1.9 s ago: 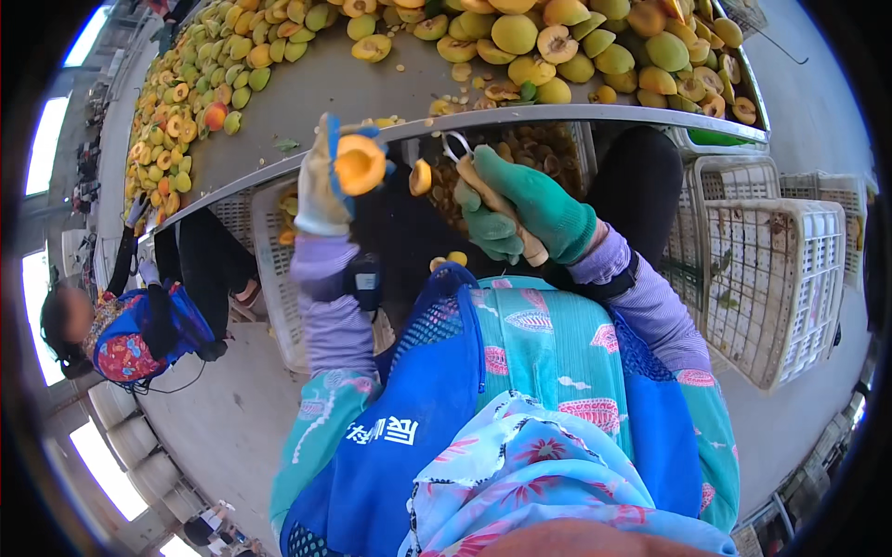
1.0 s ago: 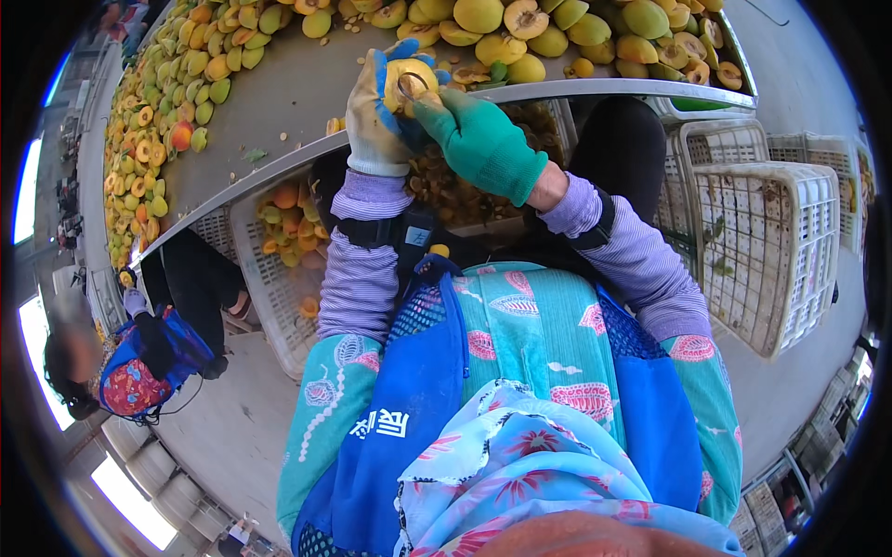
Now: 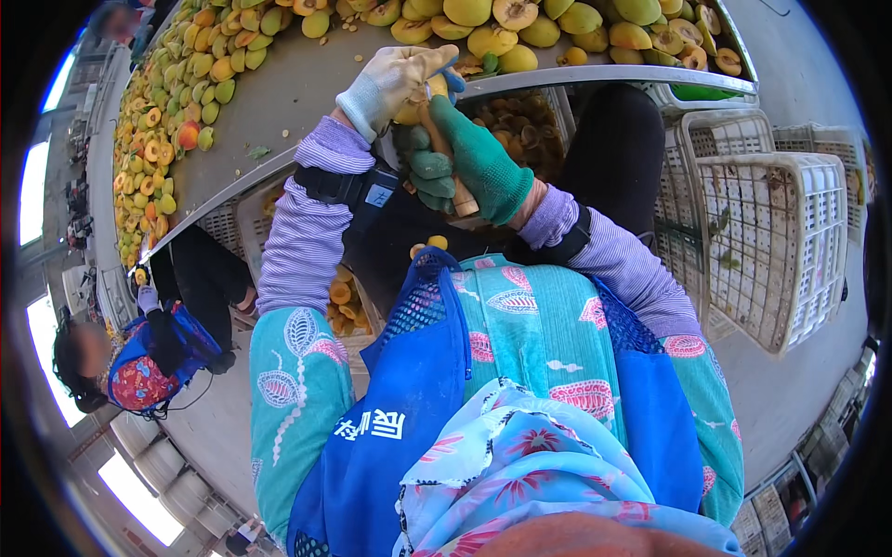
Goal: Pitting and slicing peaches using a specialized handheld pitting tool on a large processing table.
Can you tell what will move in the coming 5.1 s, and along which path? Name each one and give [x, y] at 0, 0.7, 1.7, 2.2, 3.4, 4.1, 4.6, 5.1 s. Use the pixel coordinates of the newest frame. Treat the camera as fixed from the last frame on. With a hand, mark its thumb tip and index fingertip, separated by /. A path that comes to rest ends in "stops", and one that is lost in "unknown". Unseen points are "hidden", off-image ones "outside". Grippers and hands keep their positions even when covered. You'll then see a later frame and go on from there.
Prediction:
wooden-handled pitting tool: [442, 150] [450, 180] [447, 84] [433, 96] [467, 191] [431, 84] [434, 108] [451, 146]
yellow peach half: [422, 97] [297, 185] hidden hidden hidden hidden hidden hidden
yellow peach half: [411, 29] [411, 29] [411, 29] [411, 29] [411, 29] [411, 75] [429, 90] [436, 82]
left hand: [448, 54]/[452, 68] [284, 144]/[292, 143] [391, 50]/[426, 42] [411, 35]/[433, 45] [324, 96]/[308, 109] [393, 55]/[413, 49] [417, 65]/[418, 56] [418, 44]/[437, 53]
right hand: [435, 97]/[419, 142] [435, 139]/[433, 188] [440, 88]/[447, 100] [436, 91]/[429, 132] [454, 143]/[449, 176] [424, 85]/[427, 98] [426, 110]/[428, 127] [441, 94]/[430, 134]

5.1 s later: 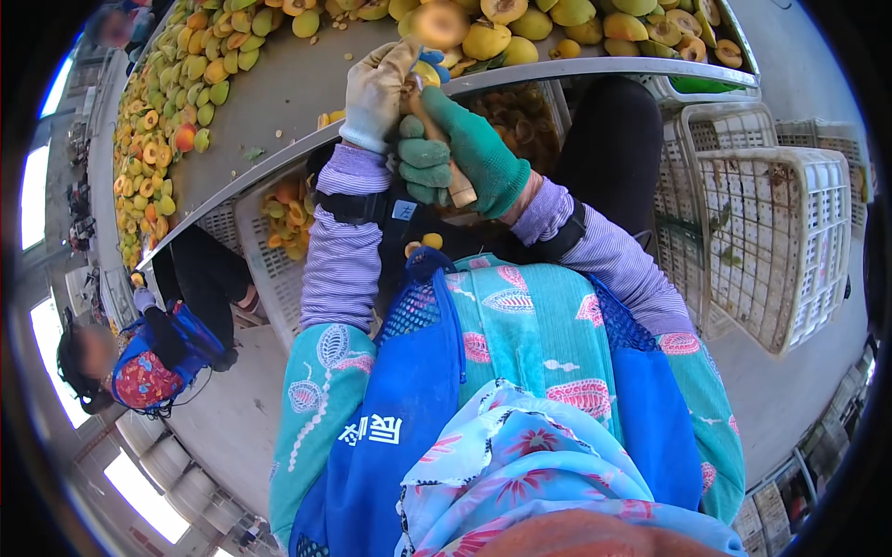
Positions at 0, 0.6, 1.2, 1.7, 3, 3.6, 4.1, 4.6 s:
wooden-handled pitting tool: [438, 142] [410, 153] [487, 139] [417, 92] [424, 168] [459, 45] [416, 96] [401, 78]
yellow peach half: [424, 77] [394, 85] hidden hidden hidden hidden hidden hidden
orange peach half: [440, 25] [440, 25] [448, 22] [401, 77] [352, 122] hidden hidden hidden
yellow peach half: hidden hidden hidden hidden [407, 72] [409, 52] [400, 76] [396, 53]
left hand: [403, 39]/[424, 48] [370, 51]/[407, 61] [430, 24]/[394, 6] [380, 56]/[396, 45] [301, 109]/[343, 94] [415, 44]/[402, 31] [384, 60]/[399, 50] [369, 30]/[397, 35]
right hand: [427, 90]/[416, 131] [400, 99]/[399, 141] [472, 92]/[461, 127] [407, 96]/[420, 103] [412, 119]/[417, 176] [445, 51]/[458, 73] [407, 99]/[418, 112] [397, 78]/[398, 114]

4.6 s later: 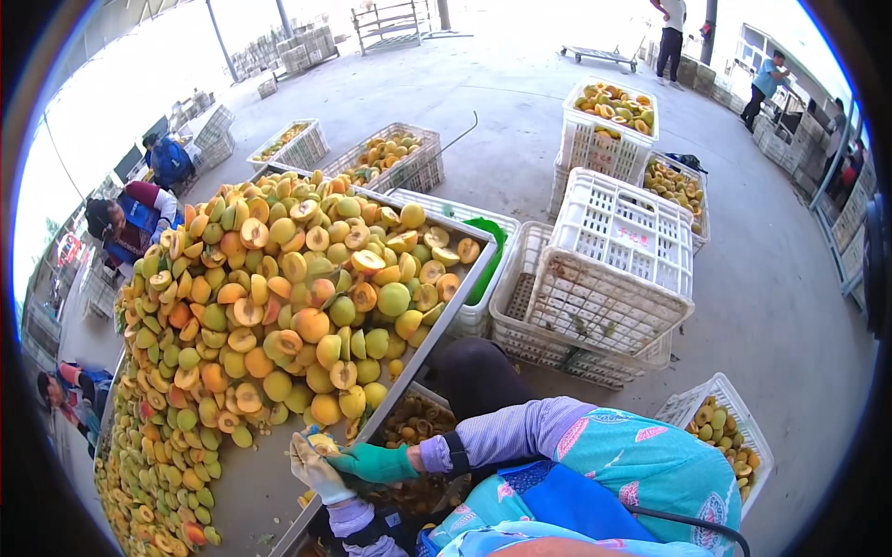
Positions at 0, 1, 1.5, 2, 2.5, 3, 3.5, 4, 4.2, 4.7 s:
wooden-handled pitting tool: [332, 453] [382, 500] [245, 298] [222, 289] [245, 345] [279, 395] [343, 477] [351, 469] [354, 472] [393, 500]
yellow peach half: [319, 446] [307, 521] hidden hidden hidden hidden hidden hidden hidden hidden
orange peach half: hidden hidden hidden hidden hidden hidden [321, 471] [338, 468] [340, 463] [350, 465]
heap of peach halves: [286, 306] [286, 306] [258, 349] [280, 351] [313, 399] [294, 427] [320, 422] stops
left hand: [294, 432]/[310, 428] [284, 500]/[301, 491] [198, 392]/[181, 388] [206, 325]/[200, 324] [240, 386]/[234, 380] [289, 457]/[265, 449] [320, 473]/[306, 460] [330, 463]/[312, 455] [308, 460]/[319, 451] [331, 454]/[333, 447]
right hand: [330, 455]/[347, 474] [357, 485]/[378, 510] [239, 307]/[251, 301] [221, 298]/[233, 291] [240, 359]/[247, 344] [275, 412]/[289, 408] [347, 487]/[356, 474] [354, 482]/[363, 466] [359, 486]/[369, 473] [352, 485]/[367, 504]

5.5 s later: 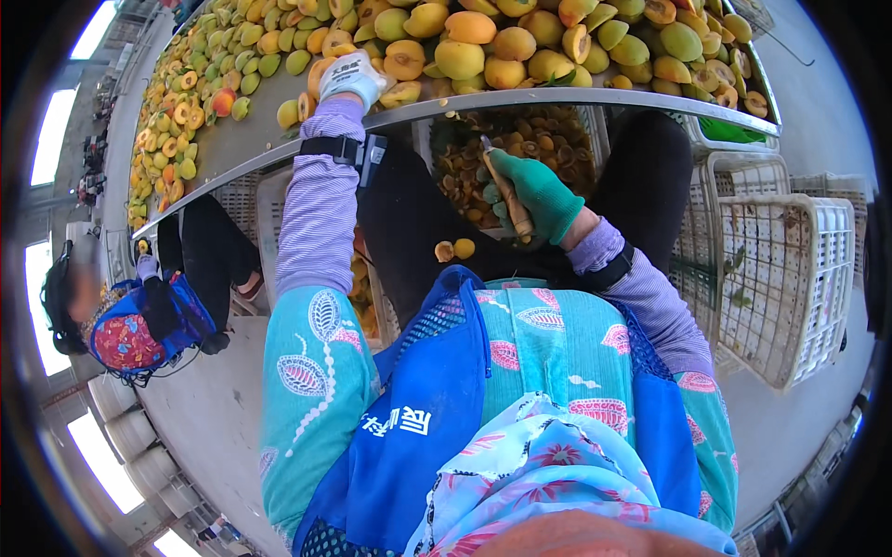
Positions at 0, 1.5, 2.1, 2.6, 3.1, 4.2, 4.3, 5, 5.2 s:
wooden-handled pitting tool: [506, 188] [478, 128] [483, 120] [508, 163] [513, 209] [466, 110] [466, 110] [503, 160] [479, 189]
yellow peach half: [379, 84] [468, 100] [494, 93] [494, 95] hidden hidden hidden hidden hidden
large orange peach half: [318, 77] [318, 77] [318, 77] [318, 77] [318, 77] [467, 96] [470, 96] [486, 101] [399, 151]
left hand: [386, 79]/[361, 66] [440, 78]/[455, 71] [486, 60]/[492, 63] [467, 54]/[506, 73] [303, 98]/[281, 88] [442, 66]/[448, 70] [444, 67]/[450, 70] [447, 63]/[495, 87] [343, 118]/[399, 121]
right hand: [496, 147]/[484, 174] [472, 131]/[468, 143] [495, 112]/[476, 152] [508, 111]/[495, 146] [512, 164]/[500, 188] [464, 118]/[458, 142] [465, 117]/[456, 147] [499, 118]/[496, 147] [484, 142]/[486, 187]

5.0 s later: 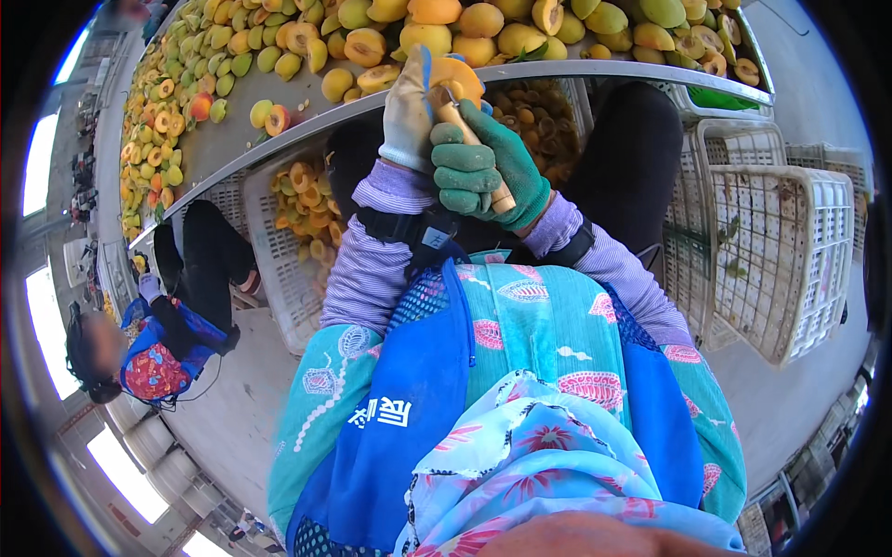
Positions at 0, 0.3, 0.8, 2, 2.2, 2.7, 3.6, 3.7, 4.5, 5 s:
wooden-handled pitting tool: [472, 146] [447, 181] [466, 156] [433, 96] [437, 98] [462, 137] [513, 183] [486, 170] [429, 94] [469, 130]
large orange peach half: [454, 84] [364, 145] hidden hidden hidden hidden hidden hidden hidden hidden
red-blushed peach half: [277, 120] [277, 120] [287, 112] [429, 71] [444, 78] [453, 69] hidden hidden hidden hidden
yellow peach half: [337, 85] [337, 85] [337, 85] [337, 85] [337, 85] [337, 85] [337, 85] [332, 83] [427, 74] [455, 69]
left hand: [409, 50]/[462, 69] [309, 120]/[366, 115] [297, 104]/[281, 90] [391, 38]/[426, 45] [423, 36]/[451, 56] [453, 37]/[471, 60] [317, 110]/[292, 110] [336, 86]/[313, 77] [411, 51]/[422, 54] [433, 39]/[468, 60]
right hand: [466, 102]/[463, 135] [449, 131]/[452, 179] [444, 123]/[444, 149] [411, 120]/[423, 103] [433, 100]/[422, 132] [456, 80]/[441, 124] [495, 130]/[487, 152] [478, 131]/[471, 154] [426, 97]/[423, 116] [462, 82]/[454, 122]

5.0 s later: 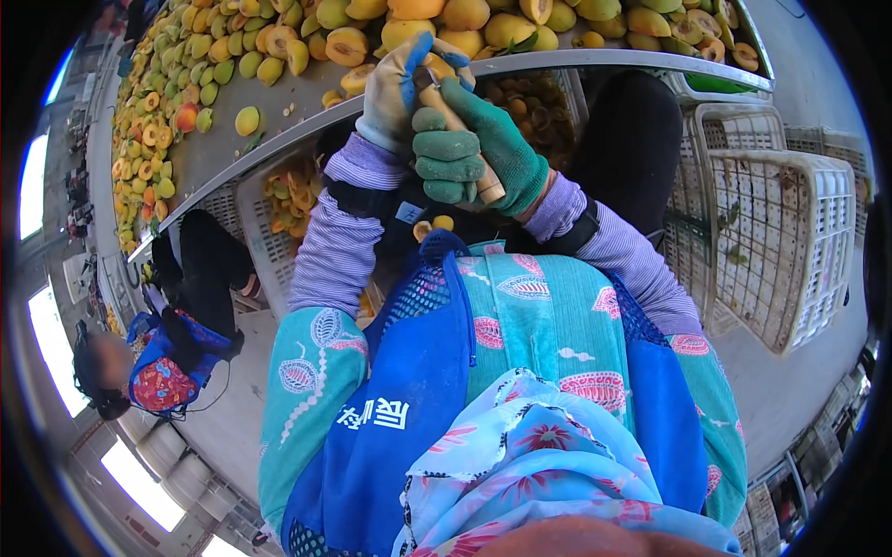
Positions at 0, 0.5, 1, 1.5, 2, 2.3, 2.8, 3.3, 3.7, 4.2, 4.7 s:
wooden-handled pitting tool: [457, 132] [487, 166] [400, 100] [421, 92] [444, 143] [455, 144] [488, 156] [420, 91] [427, 93] [463, 155] [476, 156]
green peach half: [248, 121] [248, 126] [371, 88] [418, 72] [437, 78] [436, 77] hidden hidden hidden hidden hidden
orange peach half: [357, 79] [357, 79] [357, 79] [357, 79] [357, 79] [357, 79] [364, 77] [402, 84] [431, 81] [450, 90] [456, 87]
left hand: [415, 38]/[453, 56] [252, 114]/[238, 116] [326, 65]/[378, 54] [376, 42]/[409, 40] [422, 38]/[444, 53] [410, 40]/[447, 56] [357, 70]/[327, 70] [367, 51]/[406, 46] [399, 41]/[424, 46] [430, 42]/[462, 70] [431, 40]/[471, 66]
right hand: [447, 82]/[440, 125] [484, 128]/[472, 151] [390, 110]/[406, 116] [415, 97]/[415, 116] [434, 89]/[428, 140] [443, 89]/[438, 136] [488, 110]/[473, 139] [412, 96]/[424, 109] [428, 97]/[425, 130] [454, 99]/[445, 143] [471, 98]/[456, 144]

